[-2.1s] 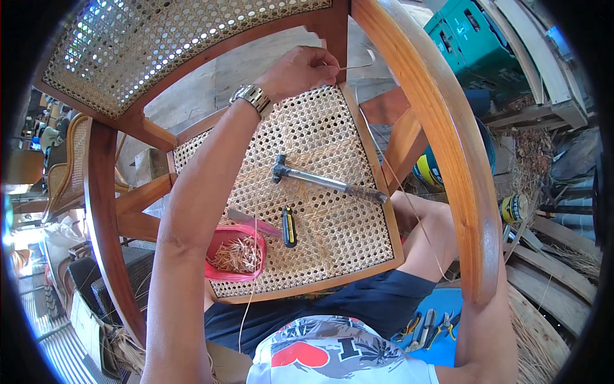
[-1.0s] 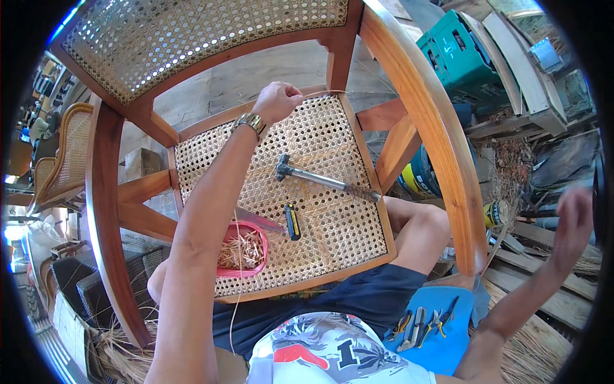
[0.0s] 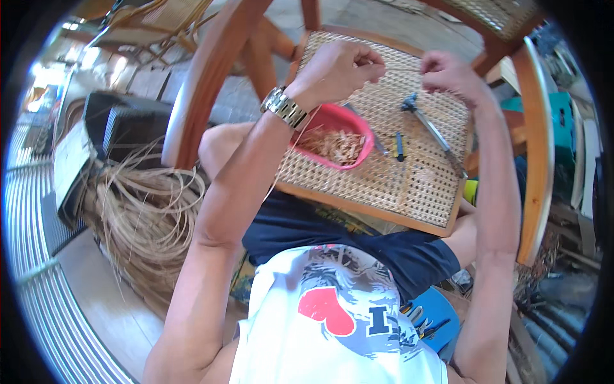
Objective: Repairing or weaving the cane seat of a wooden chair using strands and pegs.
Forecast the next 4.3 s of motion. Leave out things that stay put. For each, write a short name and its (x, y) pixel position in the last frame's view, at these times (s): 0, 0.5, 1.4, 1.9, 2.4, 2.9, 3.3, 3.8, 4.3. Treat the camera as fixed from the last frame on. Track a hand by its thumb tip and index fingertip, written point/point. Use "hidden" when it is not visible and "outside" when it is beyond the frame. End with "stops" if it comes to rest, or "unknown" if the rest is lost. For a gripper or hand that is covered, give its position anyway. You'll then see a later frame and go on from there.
long thin cane strand: (401, 70) (290, 123) (456, 72) (436, 58) (432, 87) (426, 93) (424, 93) (428, 93) (435, 90)
left hand: (378, 71)/(376, 72) (156, 231)/(161, 231) (418, 83)/(410, 54) (418, 64)/(422, 60) (432, 94)/(439, 83) (421, 96)/(422, 89) (421, 91)/(420, 91) (425, 92)/(425, 90) (432, 89)/(432, 87)
right hand: (424, 83)/(421, 76) (459, 48)/(459, 50) (417, 71)/(421, 68) (435, 79)/(452, 65) (438, 90)/(441, 76) (427, 97)/(428, 91) (428, 97)/(429, 91) (429, 97)/(428, 96) (436, 93)/(436, 92)

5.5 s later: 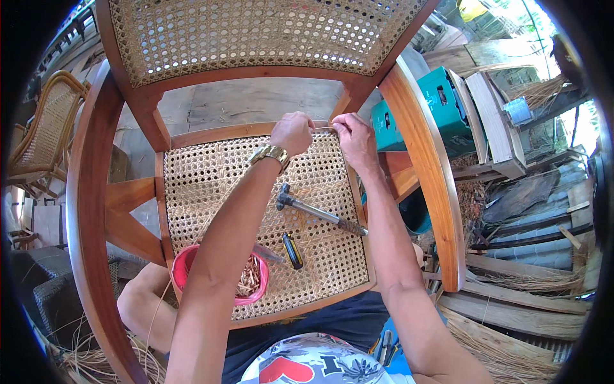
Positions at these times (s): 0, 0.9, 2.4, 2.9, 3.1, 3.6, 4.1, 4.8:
small metal hammer: (319, 213) (319, 213) (319, 213) (319, 213) (319, 213) (338, 182) (349, 147) (341, 150)
left hand: (308, 129)/(310, 130) (316, 127)/(318, 128) (308, 130)/(304, 131) (305, 131)/(301, 132) stops
right hand: (337, 125)/(337, 124) (334, 132)/(333, 131) (337, 139)/(331, 130) (335, 140)/(330, 129) (326, 189)/(334, 164) (340, 192)/(342, 185) (349, 155)/(358, 140) (343, 157)/(344, 137)

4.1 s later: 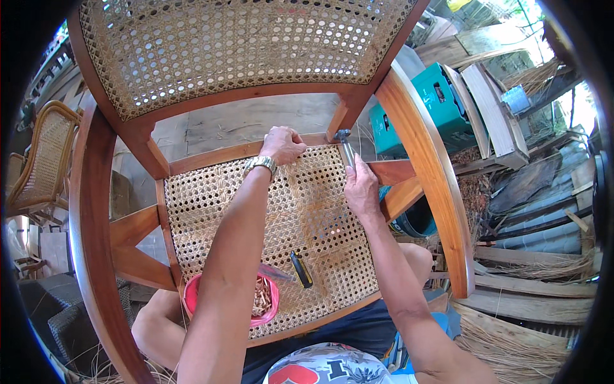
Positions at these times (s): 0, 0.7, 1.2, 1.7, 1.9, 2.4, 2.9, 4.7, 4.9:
small metal hammer: (349, 158) (342, 162) (342, 162) (342, 158) (345, 166) (342, 225) stops
long thin cane strand: (317, 145) (314, 147) (315, 146) (316, 146) (316, 145) (314, 146) (312, 144) (184, 337) (184, 337)
left hand: (302, 148)/(299, 148) (303, 147)/(298, 147) (304, 147)/(299, 148) (303, 147)/(298, 147) (305, 144)/(301, 142) (301, 136)/(296, 135) (301, 134)/(295, 133) (212, 193)/(189, 175) (222, 318)/(207, 302)
right hand: (350, 166)/(358, 149) (344, 168)/(344, 148) (345, 166)/(344, 147) (346, 166)/(345, 148) (346, 175)/(348, 159) (340, 170)/(337, 152) (334, 156)/(326, 147) (306, 297)/(299, 278) (323, 311)/(323, 292)

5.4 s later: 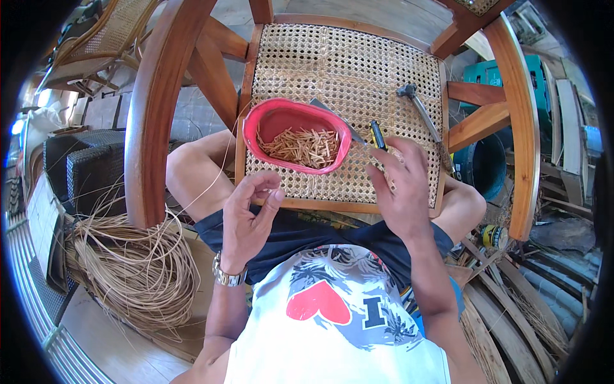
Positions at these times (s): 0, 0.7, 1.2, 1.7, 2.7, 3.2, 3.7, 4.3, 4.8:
small wooden peg: hidden hidden (329, 151) (315, 141) (319, 136) (323, 136) (362, 133) (332, 146) (338, 168)
left hand: (281, 194)/(275, 178) (265, 193)/(260, 177) (275, 195)/(268, 180) (289, 174)/(280, 155) (311, 158)/(306, 132) (314, 148)/(312, 122) (289, 129)/(288, 112) (332, 169)/(337, 135) (330, 172)/(334, 148)
right hand: (378, 169)/(382, 156) (325, 151)/(322, 134) (320, 152)/(324, 149) (323, 147)/(314, 139) (326, 142)/(319, 129) (326, 146)/(328, 116) (366, 127)/(362, 113) (333, 152)/(334, 120) (343, 160)/(337, 124)

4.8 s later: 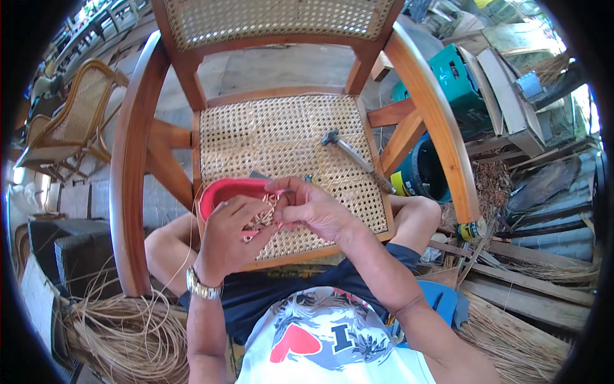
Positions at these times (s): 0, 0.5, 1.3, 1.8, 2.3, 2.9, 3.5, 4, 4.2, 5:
long thin cane strand: (192, 230) (192, 230) (192, 230) (192, 230) (337, 108) (341, 108) (345, 107) stops
small wooden peg: (278, 225) (283, 211) (322, 126) (332, 110) (342, 95) (344, 96) (343, 93) stops
left hand: (272, 230)/(269, 210) (273, 218)/(276, 211) (315, 131)/(316, 126) (328, 114)/(330, 113) (330, 94)/(326, 90) (328, 97)/(326, 98) (340, 92)/(339, 93) stops
right hand: (281, 217)/(271, 189) (286, 216)/(276, 190) (325, 132)/(324, 130) (337, 113)/(338, 110) (346, 96)/(348, 95) stops

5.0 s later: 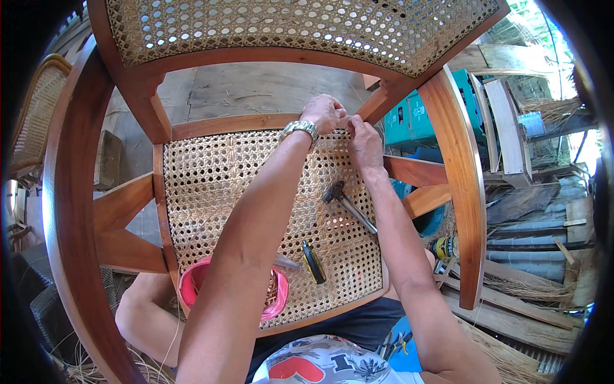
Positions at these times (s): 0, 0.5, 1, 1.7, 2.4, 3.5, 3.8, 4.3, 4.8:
small metal hammer: (356, 213) (356, 213) (356, 213) (356, 213) (372, 161) (371, 142) (366, 143) (368, 143) (371, 138)
right hand: (353, 129)/(351, 125) (355, 136)/(357, 125) (348, 127)/(350, 128) (348, 129)/(350, 122) (371, 173)/(373, 168) (373, 147)/(373, 137) stops

